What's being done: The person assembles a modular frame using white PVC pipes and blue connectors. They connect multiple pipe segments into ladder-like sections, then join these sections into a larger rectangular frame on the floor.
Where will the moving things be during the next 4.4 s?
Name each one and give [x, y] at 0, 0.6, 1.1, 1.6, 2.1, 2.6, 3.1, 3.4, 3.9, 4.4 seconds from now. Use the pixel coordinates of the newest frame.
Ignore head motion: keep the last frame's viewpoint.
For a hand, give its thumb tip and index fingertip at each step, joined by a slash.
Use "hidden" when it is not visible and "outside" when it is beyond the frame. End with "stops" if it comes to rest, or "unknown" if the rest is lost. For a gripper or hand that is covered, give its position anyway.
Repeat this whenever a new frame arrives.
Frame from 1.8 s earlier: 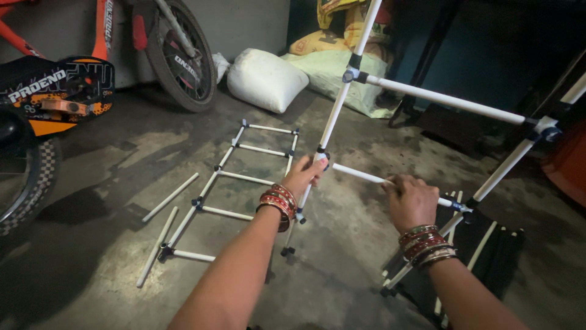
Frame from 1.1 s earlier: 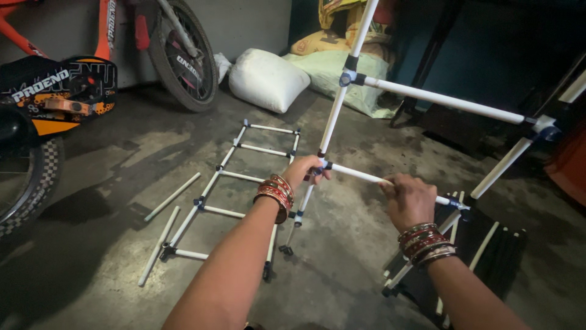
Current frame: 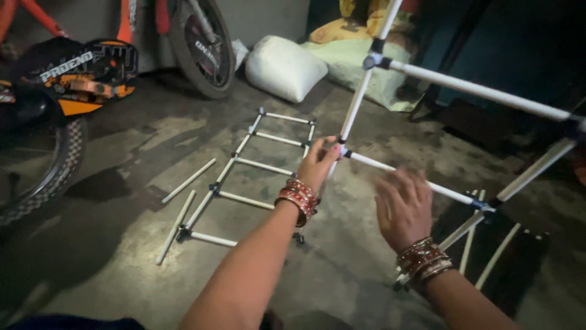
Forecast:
white pipe ladder frame with blue connectors: [430, 156] [415, 170] [405, 172] [412, 171] [427, 175] [424, 172] [421, 169] stops
short white PVC pipe: [410, 178] [419, 174] [420, 176] [427, 174] [430, 180] [420, 175] [415, 170] [417, 172] [413, 171] [413, 167]
short white PVC pipe: [176, 227] [176, 227] [186, 216] [171, 203] [325, 160] [342, 165] [342, 169] [342, 166] [342, 168] [310, 179]
left hand: [336, 149]/[335, 140] [300, 188]/[300, 185] [181, 239]/[178, 239] [168, 226]/[164, 232] [326, 201]/[324, 188] [326, 198]/[324, 191] [323, 201]/[320, 190] [327, 203]/[322, 192] [326, 202]/[318, 193] [291, 198]/[287, 196]
right hand: [378, 199]/[378, 179] [321, 190]/[329, 186] [319, 198]/[322, 198] [322, 197]/[324, 196] [326, 205]/[326, 200] [441, 247]/[468, 245] [436, 243]/[442, 239] stops

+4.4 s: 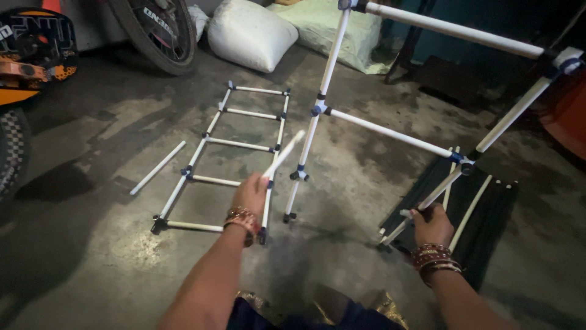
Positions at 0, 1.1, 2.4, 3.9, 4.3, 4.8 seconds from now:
white pipe ladder frame with blue connectors: [398, 131] [388, 133] [390, 141] [393, 140] [395, 142] [387, 138]
short white PVC pipe: [280, 159] [358, 213] [358, 205] [355, 196] stops
left hand: [265, 178]/[262, 176] [340, 222]/[350, 206] [351, 208]/[356, 206] [308, 182]/[302, 173] [309, 181]/[304, 174] [305, 176]/[304, 176]
right hand: [413, 211]/[424, 208] [408, 210]/[414, 206] [401, 216]/[409, 211] [401, 214]/[413, 213] [402, 215]/[413, 215] [398, 213]/[411, 213]

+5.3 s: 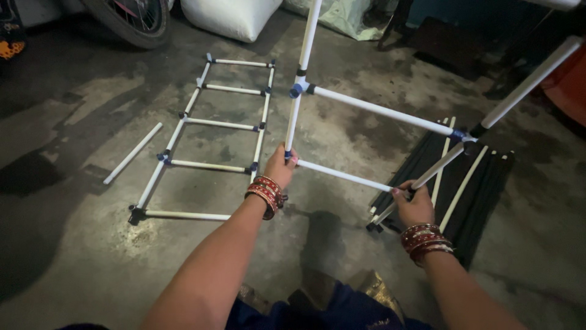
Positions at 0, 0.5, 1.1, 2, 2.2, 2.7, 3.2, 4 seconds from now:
white pipe ladder frame with blue connectors: [383, 112] [382, 114] [369, 100] [373, 90] [379, 93] [374, 101] [380, 99] [393, 101]
short white PVC pipe: [383, 111] [382, 112] [369, 98] [374, 87] [381, 89] [378, 98] [386, 93] [407, 96]
short white PVC pipe: [344, 176] [348, 178] [336, 169] [338, 164] [342, 166] [338, 169] [345, 166] [354, 170]
left hand: [294, 157]/[292, 154] [300, 167]/[288, 151] [273, 166]/[281, 163] [273, 182]/[274, 170] [270, 180]/[275, 169] [271, 184]/[272, 170] [223, 167]/[230, 159] [112, 191]/[108, 190]
right hand: [393, 190]/[403, 188] [387, 200]/[397, 195] [386, 190]/[382, 188] [375, 197]/[380, 198] [375, 198]/[382, 200] [372, 200]/[376, 201] [375, 200]/[382, 201] [379, 203]/[387, 203]

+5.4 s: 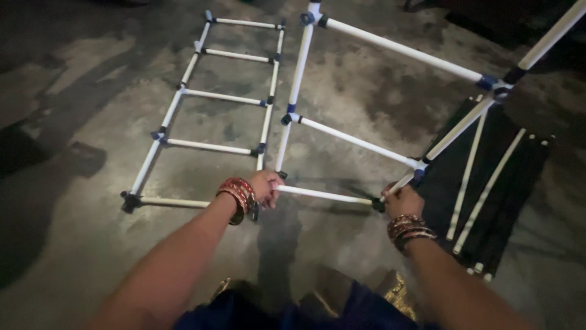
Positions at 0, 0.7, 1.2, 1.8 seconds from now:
white pipe ladder frame with blue connectors: [398, 60] [395, 63] [396, 60] [405, 73]
short white PVC pipe: [405, 52] [399, 56] [399, 55] [412, 69]

